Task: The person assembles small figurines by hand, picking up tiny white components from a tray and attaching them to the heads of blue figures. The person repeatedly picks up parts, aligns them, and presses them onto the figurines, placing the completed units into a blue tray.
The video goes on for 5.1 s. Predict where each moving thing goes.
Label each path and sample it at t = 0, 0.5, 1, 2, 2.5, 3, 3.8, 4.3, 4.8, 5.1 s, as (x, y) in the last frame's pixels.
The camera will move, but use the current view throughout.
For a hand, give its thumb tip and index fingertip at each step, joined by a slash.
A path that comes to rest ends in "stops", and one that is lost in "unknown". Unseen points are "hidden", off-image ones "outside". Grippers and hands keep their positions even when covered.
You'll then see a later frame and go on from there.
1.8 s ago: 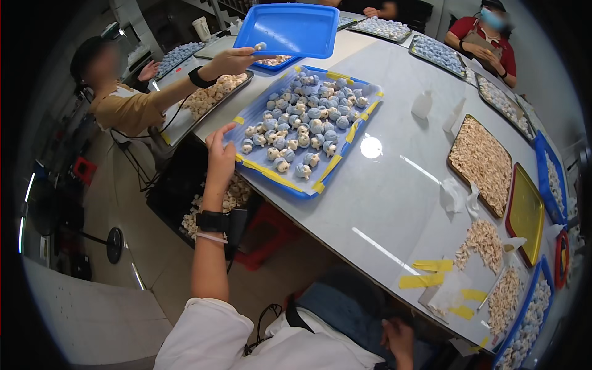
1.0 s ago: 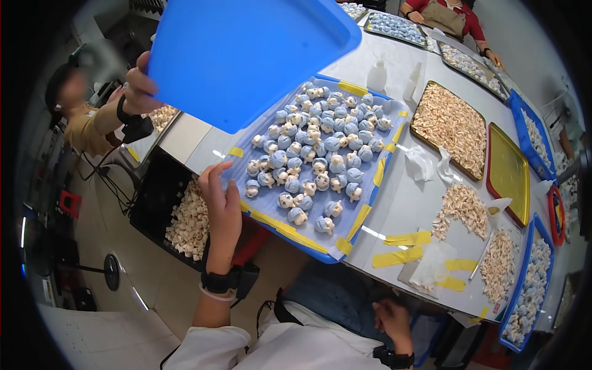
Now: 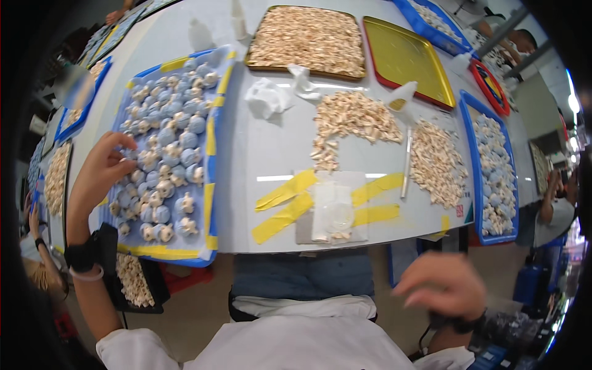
blue-haired doll head: (128, 154) (230, 266) (218, 222) (285, 254) (302, 268) (319, 282) (271, 257) (285, 263) (288, 262) (295, 258)
tiny cream ear with red earring: hidden hidden (415, 175) (350, 226) (328, 276) (329, 283) (273, 264) (277, 263) (280, 261) (282, 259)
tiny cream ear with red earring: hidden hidden hidden hidden hidden hidden (379, 147) (413, 206) (354, 226) (350, 222)
left hand: (129, 162)/(130, 151) (238, 275)/(235, 256) (219, 227)/(219, 211) (295, 279)/(287, 236) (314, 294)/(303, 253) (327, 285)/(326, 269) (288, 274)/(273, 240) (299, 284)/(281, 243) (293, 294)/(285, 261) (305, 283)/(292, 238)
right hand: (409, 299)/(406, 288) (429, 177)/(433, 172) (424, 176)/(426, 170) (367, 222)/(361, 212) (333, 266)/(339, 265) (341, 279)/(332, 283) (387, 146)/(390, 142) (416, 210)/(418, 200) (373, 227)/(369, 222) (364, 227)/(367, 223)

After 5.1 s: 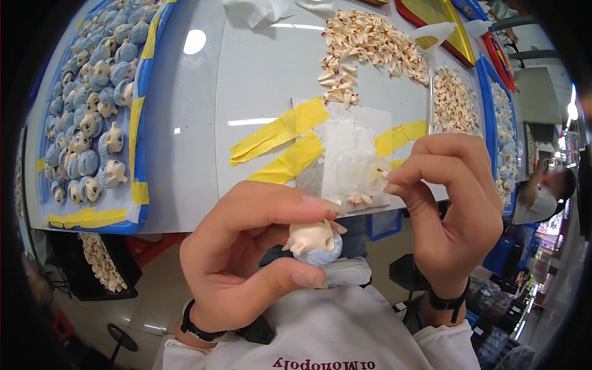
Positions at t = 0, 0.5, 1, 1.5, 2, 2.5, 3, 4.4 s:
blue-haired doll head: (314, 242) (332, 262) (431, 231) (516, 149) hidden hidden hidden hidden
blue-haired doll head: hidden hidden hidden hidden hidden (96, 144) (93, 180) (322, 266)
tiny cream ear with red earring: (290, 245) (308, 265) hidden hidden hidden hidden hidden hidden
tiny cream ear with red earring: (384, 174) (353, 258) hidden hidden hidden hidden hidden hidden
tiny cream ear with red earring: hidden hidden hidden hidden hidden (488, 154) (465, 152) (408, 270)
left hand: (342, 291)/(301, 202) (343, 310)/(316, 225) (363, 296)/(343, 254) (88, 178)/(81, 148) (112, 143)/(108, 116) (102, 158)/(90, 138) (103, 186)/(86, 159) (344, 306)/(325, 242)
right hand: (402, 183)/(415, 177) (357, 255)/(378, 253) (413, 260)/(432, 201) (511, 155)/(514, 140) (479, 123)/(478, 117) (490, 159)/(493, 153) (468, 152)/(476, 144) (403, 284)/(430, 250)

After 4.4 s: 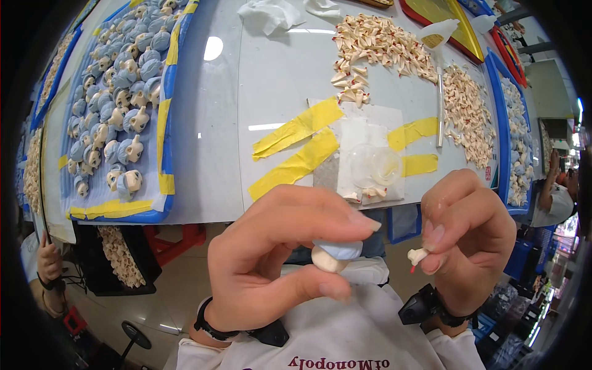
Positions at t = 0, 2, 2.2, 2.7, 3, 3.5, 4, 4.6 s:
blue-haired doll head: (335, 252) (284, 243) (295, 230) (303, 249) (325, 233) (351, 235) (355, 245) (532, 150)
tiny cream ear with red earring: (417, 256) (308, 259) (294, 243) (290, 257) (304, 231) (327, 237) (332, 252) hidden
tiny cream ear with red earring: hidden (469, 125) (485, 189) (398, 160) (396, 171) (375, 231) (373, 244) hidden
left hand: (356, 293)/(338, 228) (333, 281)/(293, 223) (347, 277)/(284, 203) (334, 278)/(303, 241) (367, 272)/(336, 210) (381, 272)/(329, 189) (373, 291)/(329, 211) (227, 225)/(159, 176)
right hand: (412, 268)/(440, 237) (472, 118)/(477, 112) (484, 191)/(487, 174) (422, 168)/(425, 157) (414, 175)/(420, 168) (380, 239)/(401, 221) (372, 242)/(389, 238) (530, 152)/(531, 136)

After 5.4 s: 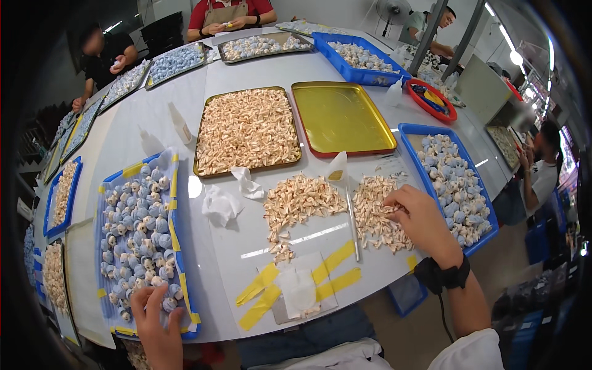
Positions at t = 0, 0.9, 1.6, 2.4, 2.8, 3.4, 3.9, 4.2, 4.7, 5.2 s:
blue-haired doll head: (168, 303) (235, 342) (261, 333) (268, 333) (280, 332) (295, 342) (273, 338) (270, 338) (268, 337) (266, 335)
tiny cream ear with red earring: (387, 211) (409, 269) (361, 280) (313, 298) (318, 317) (297, 343) (282, 343) (279, 343) (276, 344) (265, 342)
tiny cream ear with red earring: hidden hidden hidden hidden hidden hidden (301, 213) (323, 202) (334, 207) (361, 286)
left hand: (174, 311)/(159, 291) (245, 351)/(234, 333) (273, 352)/(258, 324) (279, 348)/(265, 322) (291, 355)/(277, 321) (311, 355)/(284, 331) (296, 352)/(266, 326) (292, 356)/(261, 325) (291, 357)/(258, 327) (293, 355)/(259, 322)
right hand: (394, 216)/(392, 204) (415, 268)/(415, 258) (363, 283)/(366, 270) (327, 288)/(319, 286) (317, 310)/(316, 306) (306, 332)/(302, 334) (313, 209)/(309, 203) (329, 204)/(327, 199) (341, 208)/(336, 198) (362, 273)/(364, 261)

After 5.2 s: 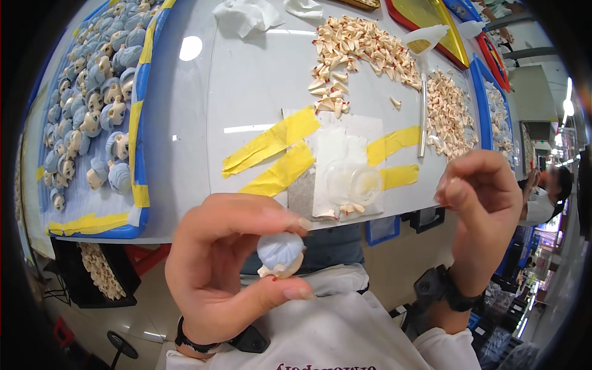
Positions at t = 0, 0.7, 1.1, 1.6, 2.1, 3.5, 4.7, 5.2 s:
blue-haired doll head: (280, 254) (279, 256) (289, 253) (317, 260) (323, 271) hidden hidden hidden
blue-haired doll head: hidden hidden hidden hidden hidden (71, 180) (257, 244) (285, 262)
tiny cream ear with red earring: (276, 272) (251, 252) (265, 247) (294, 264) (303, 281) hidden hidden hidden
tiny cream ear with red earring: (438, 197) (379, 181) (374, 186) (342, 259) (352, 267) hidden hidden hidden
tiny cream ear with red earring: hidden hidden hidden hidden hidden (466, 134) (360, 193) (421, 215)
left hand: (326, 301)/(271, 223) (324, 300)/(276, 223) (325, 297)/(294, 224) (345, 313)/(300, 221) (354, 305)/(315, 246) (67, 194)/(66, 170) (278, 276)/(239, 198) (296, 303)/(274, 224)
right hand: (449, 178)/(454, 163) (401, 180)/(406, 177) (396, 188)/(398, 187) (349, 260)/(365, 249) (343, 309)/(377, 249) (473, 137)/(473, 130) (378, 182)/(375, 173) (415, 220)/(439, 199)

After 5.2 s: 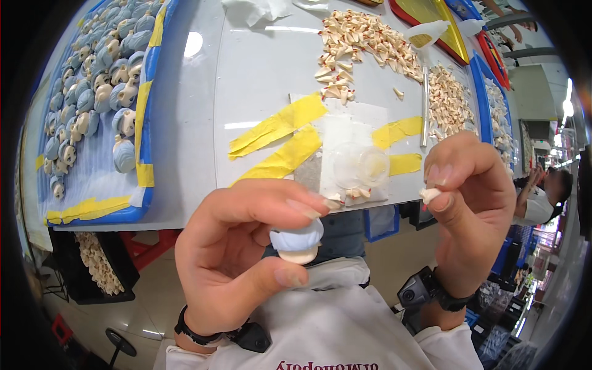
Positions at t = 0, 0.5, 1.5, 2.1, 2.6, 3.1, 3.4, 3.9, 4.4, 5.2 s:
blue-haired doll head: (296, 239) (353, 252) (251, 223) (249, 244) (262, 241) (261, 238) (261, 237) (260, 238) (230, 255) (111, 263)
translucent glue squeeze bottle: (425, 35) (425, 35) (425, 35) (469, 55) (437, 160) (448, 158) (449, 163) (455, 160) (478, 100) outside
tiny cream ear with red earring: (429, 195) (410, 277) (247, 242) (235, 255) (237, 243) (237, 239) (237, 237) (236, 239) (205, 259) (99, 273)
left hand: (308, 281)/(285, 200) (365, 296)/(350, 221) (303, 275)/(229, 182) (289, 273)/(252, 200) (291, 275)/(255, 206) (289, 264)/(255, 211) (288, 263)/(256, 212) (285, 263)/(261, 215) (263, 278)/(227, 231) (144, 291)/(102, 247)
right hand: (424, 199)/(446, 180) (404, 294)/(433, 254) (463, 54)/(460, 39) (486, 59)/(461, 46) (449, 173)/(442, 135) (457, 167)/(451, 131) (450, 175)/(452, 136) (464, 170)/(459, 135) (493, 99)/(489, 84) outside

